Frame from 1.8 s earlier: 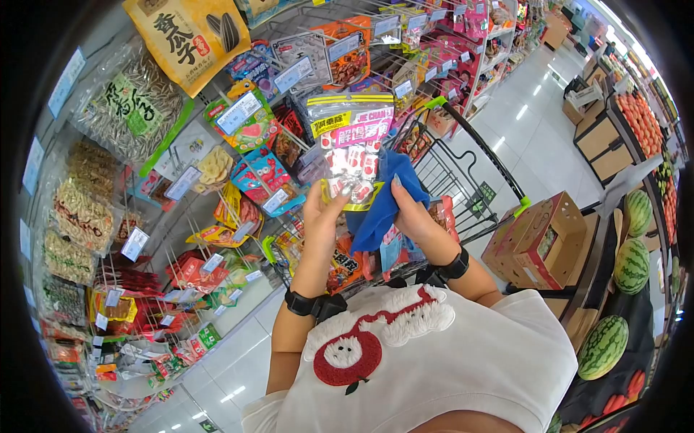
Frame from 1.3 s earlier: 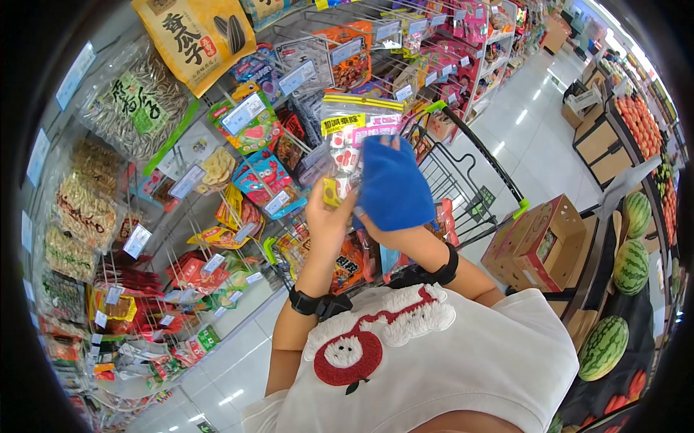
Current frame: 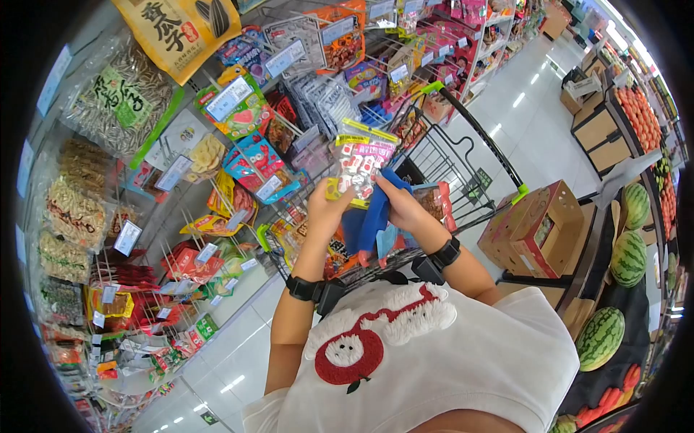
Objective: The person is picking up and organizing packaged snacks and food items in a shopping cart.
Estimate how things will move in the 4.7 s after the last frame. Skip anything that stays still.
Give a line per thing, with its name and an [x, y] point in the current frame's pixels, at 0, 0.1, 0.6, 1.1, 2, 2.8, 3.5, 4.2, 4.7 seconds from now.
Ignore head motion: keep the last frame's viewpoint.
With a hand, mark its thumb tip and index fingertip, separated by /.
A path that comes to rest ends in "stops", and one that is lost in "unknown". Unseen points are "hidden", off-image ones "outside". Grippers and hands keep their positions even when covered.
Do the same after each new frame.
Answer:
blue cleaning cloth: [371, 216] [371, 224] [391, 234] [404, 223] [362, 232] [336, 244] [364, 215] [346, 223] [352, 204]
yellow and pink candy pouch: [360, 163] [364, 175] [390, 198] [399, 194] hidden hidden hidden hidden hidden
clear peanut bag with red label: hidden hidden [312, 229] [312, 229] [312, 229] [311, 230] [333, 221] [321, 179] [338, 201]
left hand: [351, 190]/[345, 182] [359, 198]/[352, 193] [384, 214]/[374, 212] [393, 196]/[378, 196] [310, 241]/[321, 252] [305, 243]/[309, 244] [300, 247]/[314, 238] [311, 245]/[300, 216] [329, 258]/[321, 223]
right hand: [378, 178]/[371, 181] [378, 187]/[375, 192] [396, 210]/[392, 218] [409, 201]/[405, 208] [352, 223]/[352, 225] [324, 223]/[320, 231] [348, 214]/[344, 204] [329, 247]/[323, 222] [328, 232]/[319, 216]

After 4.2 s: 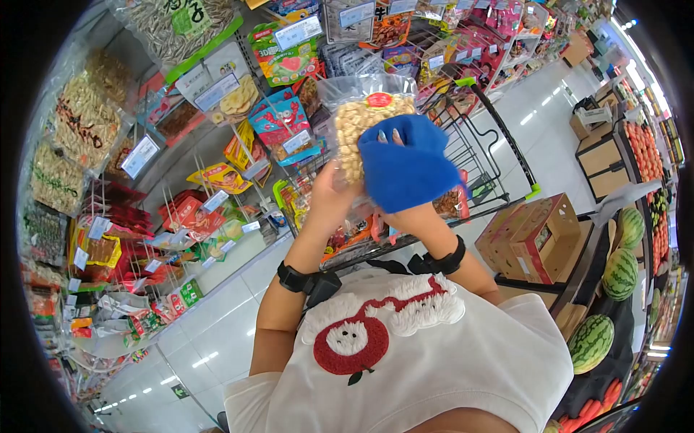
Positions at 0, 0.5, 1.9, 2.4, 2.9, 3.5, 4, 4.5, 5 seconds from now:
blue cleaning cloth: [406, 165] [421, 142] [416, 132] [417, 139] [387, 143] [422, 129] [380, 132] [373, 146] [418, 153]
clear peanut bag with red label: [367, 132] [383, 154] [372, 119] [361, 129] [350, 116] [357, 143] [354, 169] [344, 139] [374, 171]
left hand: [361, 184]/[355, 154] [381, 199]/[381, 161] [352, 165]/[345, 132] [342, 157]/[302, 119] [367, 130]/[336, 103] [337, 135]/[355, 126] [349, 147]/[360, 134] [330, 140]/[344, 126] [353, 159]/[370, 151]
right hand: [382, 188]/[383, 159] [389, 168]/[386, 148] [397, 136]/[393, 134] [408, 118]/[407, 114] [371, 154]/[367, 141] [398, 131]/[399, 128] [369, 148]/[365, 134] [361, 167]/[355, 148] [404, 156]/[402, 149]

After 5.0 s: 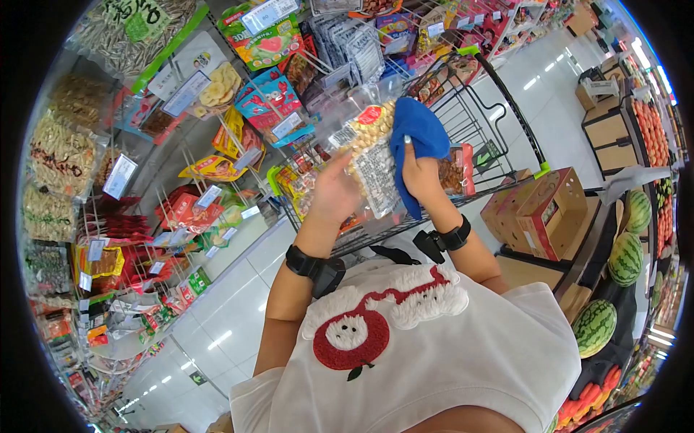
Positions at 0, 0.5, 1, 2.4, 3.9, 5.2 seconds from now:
blue cleaning cloth: [419, 139] [432, 195] [439, 175] [395, 168] [352, 175] [380, 136]
clear peanut bag with red label: [371, 155] [396, 195] [402, 163] [390, 132] [390, 132] hidden
yellow and pink candy pouch: hidden [316, 199] [316, 199] [316, 199] [324, 183] [335, 128]
orange snack bag: hidden hidden [367, 176] [357, 184] [343, 204] [343, 204]
left hand: [344, 153]/[363, 141] [383, 178]/[394, 179] [391, 162]/[389, 154] [345, 186]/[351, 192] [318, 189]/[337, 193] [339, 149]/[323, 125]
right hand: [403, 143]/[401, 134] [426, 178]/[423, 182] [437, 156]/[433, 157] [396, 156]/[392, 158] [344, 188]/[351, 177] [362, 155]/[346, 129]

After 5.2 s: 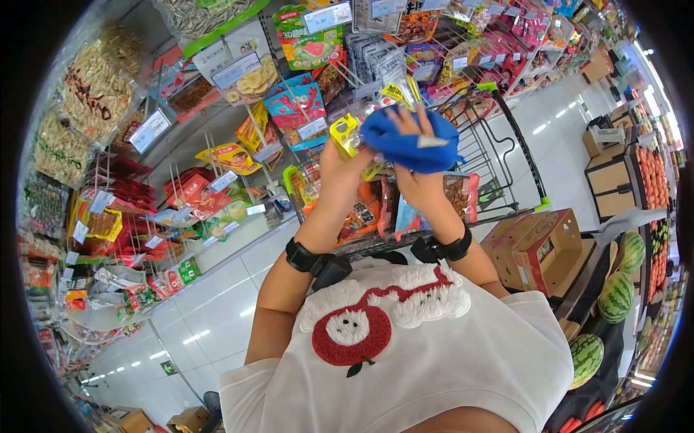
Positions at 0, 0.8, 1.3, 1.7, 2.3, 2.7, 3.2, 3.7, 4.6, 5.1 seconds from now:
blue cleaning cloth: [412, 139] [396, 113] [395, 116] [407, 101] [394, 114] [411, 109] [384, 125] [414, 102] [392, 117] [398, 165]
yellow and pink candy pouch: [371, 128] [372, 116] [371, 104] [369, 114] [357, 94] [363, 100] [359, 108] [374, 137] [357, 126] [364, 129]
left hand: [373, 146]/[361, 123] [378, 142]/[362, 119] [378, 142]/[364, 122] [369, 135]/[358, 116] [330, 114]/[342, 106] [332, 118]/[347, 108] [335, 120]/[349, 116] [361, 143]/[377, 147] [355, 144]/[376, 145] [354, 140]/[371, 143]
right hand: [393, 154]/[385, 126] [395, 120]/[395, 106] [368, 136]/[370, 125] [401, 108]/[406, 97] [369, 142]/[372, 134] [428, 100]/[424, 90] [381, 128]/[380, 123] [409, 99]/[417, 90] [392, 126]/[399, 109] [388, 145]/[391, 132]

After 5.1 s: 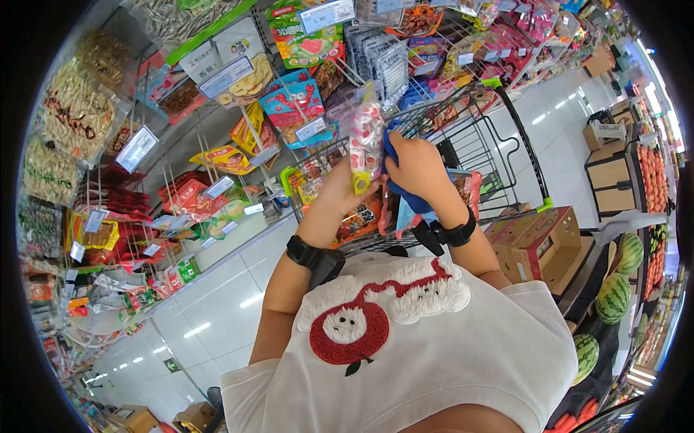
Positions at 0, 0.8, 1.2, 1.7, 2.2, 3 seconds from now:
blue cleaning cloth: [403, 179] [401, 216] [406, 205] [394, 200] [378, 197] [376, 230]
yellow and pink candy pouch: [367, 139] [396, 173] [407, 168] [389, 164] hidden hidden
orange snack bag: [357, 220] [357, 220] [357, 220] [357, 220] [357, 220] [353, 174]
left hand: [356, 149]/[374, 152] [372, 178]/[363, 176] [387, 167]/[384, 166] [366, 168]/[359, 172] [364, 165]/[360, 165] [331, 201]/[307, 196]
right hand: [393, 157]/[397, 142] [397, 174]/[390, 184] [410, 169]/[401, 178] [392, 165]/[386, 174] [375, 164]/[370, 172] [360, 216]/[377, 193]

